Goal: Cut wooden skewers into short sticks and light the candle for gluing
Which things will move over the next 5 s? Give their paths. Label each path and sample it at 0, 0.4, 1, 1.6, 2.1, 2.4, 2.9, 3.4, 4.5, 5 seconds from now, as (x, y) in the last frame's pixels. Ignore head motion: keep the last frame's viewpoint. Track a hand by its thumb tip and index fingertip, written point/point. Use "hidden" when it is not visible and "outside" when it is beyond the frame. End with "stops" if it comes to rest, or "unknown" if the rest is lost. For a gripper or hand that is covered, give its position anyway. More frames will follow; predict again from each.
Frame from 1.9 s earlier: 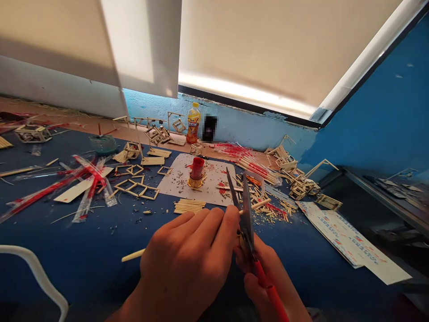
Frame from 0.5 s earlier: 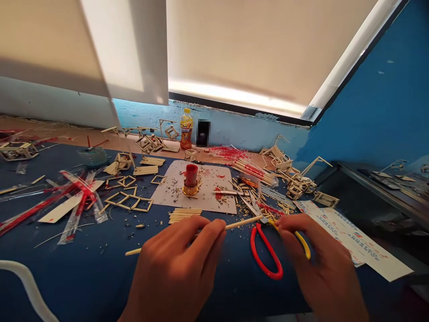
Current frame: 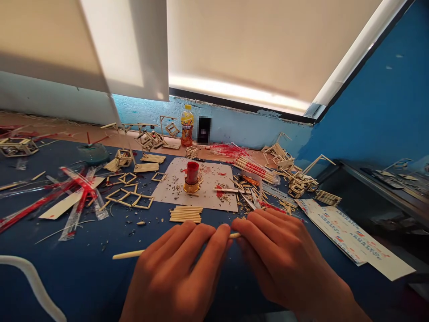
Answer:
long wooden skewer: (194, 242) (201, 235) (190, 230) (198, 209) (220, 220) (221, 231) (225, 245) (221, 258) (228, 238) (256, 223)
short wooden stick: hidden hidden (243, 231) (223, 217) (232, 217) (233, 221) (237, 232) (238, 235) (224, 235) (239, 232)
left hand: (221, 240)/(230, 235) (224, 234)/(233, 230) (216, 229)/(223, 231) (202, 209)/(208, 214) (227, 222)/(230, 237) (231, 232)/(238, 249) (236, 246)/(247, 264) (239, 250)/(248, 272) (234, 241)/(248, 241) (243, 230)/(269, 290)
right hand: (243, 234)/(234, 236) (244, 228)/(243, 245) (249, 228)/(260, 247) (229, 218)/(216, 208) (227, 221)/(229, 205) (231, 225)/(232, 206) (233, 235)/(233, 214) (236, 244)/(232, 221) (234, 245)/(235, 245) unknown

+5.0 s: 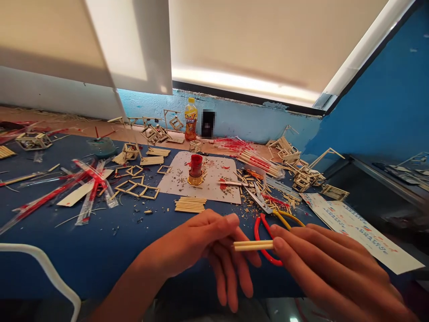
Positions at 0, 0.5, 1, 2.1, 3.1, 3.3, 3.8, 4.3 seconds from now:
red and yellow scissors: (271, 220) (271, 220) (271, 220) (269, 218) (286, 237) (275, 241) (271, 249) (269, 251)
long wooden skewer: (256, 210) (284, 195) (255, 189) (228, 173) (233, 201) (238, 202) (250, 210) (252, 214)
short wooden stick: (240, 219) (255, 217) (237, 220) (222, 203) (222, 235) (224, 241) (229, 253) (226, 259)
left hand: (244, 216)/(267, 271) (255, 218)/(258, 241) (247, 222)/(253, 236) (228, 209)/(232, 215) (221, 234)/(228, 265) (223, 244)/(229, 280) (226, 251)/(232, 286) (222, 259)/(224, 296)

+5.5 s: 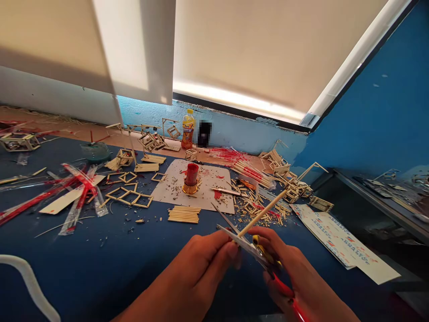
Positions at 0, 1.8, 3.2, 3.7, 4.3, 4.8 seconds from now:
red and yellow scissors: (267, 262) (280, 244) stops
long wooden skewer: (260, 216) (250, 225) (232, 239) (241, 228) (220, 197) (244, 210)
short wooden stick: (235, 241) (227, 243) hidden hidden (213, 230) (234, 232)
left hand: (238, 247)/(239, 270) (223, 245)/(224, 268) (218, 242)/(224, 253) (219, 238)/(221, 250) (216, 213)/(224, 225) (237, 230)/(239, 252)

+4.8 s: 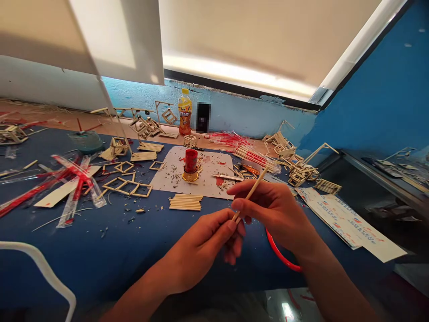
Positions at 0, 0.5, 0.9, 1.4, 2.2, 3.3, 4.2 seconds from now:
red and yellow scissors: (276, 241) (276, 241) (276, 241) (276, 241) (276, 241) (315, 231) (275, 212)
long wooden skewer: (248, 198) (231, 205) (231, 207) (231, 208) (229, 203) (226, 233) (230, 216)
short wooden stick: (237, 221) hidden hidden hidden hidden (233, 277) hidden
left hand: (240, 219)/(243, 241) (233, 225)/(239, 233) (231, 227)/(232, 239) (230, 226)/(227, 241) (230, 225)/(228, 239) (243, 284)/(248, 285) (229, 236)/(229, 248)
right hand: (231, 202)/(227, 194) (226, 216)/(219, 216) (229, 222)/(227, 219) (227, 225)/(223, 218) (249, 220)/(246, 202) (326, 260)/(282, 214) (253, 215)/(251, 198)

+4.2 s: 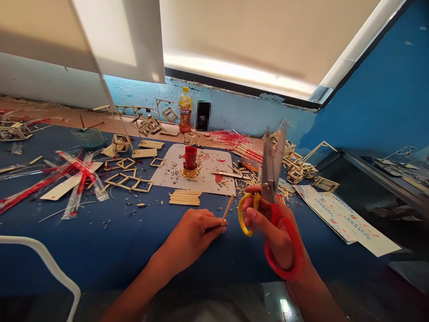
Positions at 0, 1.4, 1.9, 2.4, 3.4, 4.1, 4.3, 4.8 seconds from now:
red and yellow scissors: (269, 204) (247, 204) (237, 202) (234, 202) (276, 228) stops
long wooden skewer: (227, 210) (235, 221) (237, 224) (238, 225) (273, 180) (260, 181) stops
left hand: (226, 228)/(225, 240) (227, 228)/(221, 241) (229, 230)/(221, 246) (226, 230)/(216, 250) (247, 204)/(254, 235) (243, 203)/(247, 237) (243, 200)/(248, 229) (245, 203)/(247, 229)
right hand: (249, 207)/(247, 191) (249, 220)/(232, 191) (237, 200)/(223, 190) (231, 193)/(222, 192) (260, 242)/(254, 219) (255, 235)/(255, 229) (254, 228)/(253, 226) (256, 225)/(248, 221)

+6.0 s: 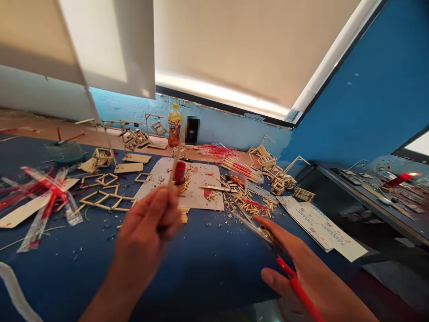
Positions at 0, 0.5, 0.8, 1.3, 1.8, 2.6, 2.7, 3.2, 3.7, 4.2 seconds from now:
red and yellow scissors: (275, 250) (256, 229) (251, 225) stops
long wooden skewer: (174, 170) (217, 203) (228, 224) (222, 230) (219, 232) (243, 189) (241, 190) (226, 197) (202, 208) (187, 195)
short wooden stick: hidden (200, 218) hidden hidden hidden (184, 213) (184, 212) (161, 210) (161, 211) (171, 234)
short wooden stick: hidden hidden hidden hidden hidden hidden hidden (221, 171) (212, 189) hidden
left hand: (176, 189)/(180, 208) (197, 218)/(201, 231) (207, 235)/(214, 242) (204, 238)/(211, 251) (205, 237)/(214, 244) (183, 215)/(186, 219) (182, 216)/(186, 221) (165, 209)/(166, 216) (166, 204)/(167, 207) (167, 232)/(178, 223)
right hand: (263, 260)/(260, 216) (262, 227)/(258, 209) (249, 242)/(236, 227) (225, 228)/(223, 232) (221, 229)/(217, 232) (240, 195)/(242, 199) (233, 185)/(234, 188) (217, 176)/(219, 175) (199, 210)/(197, 206) (189, 201)/(183, 202)

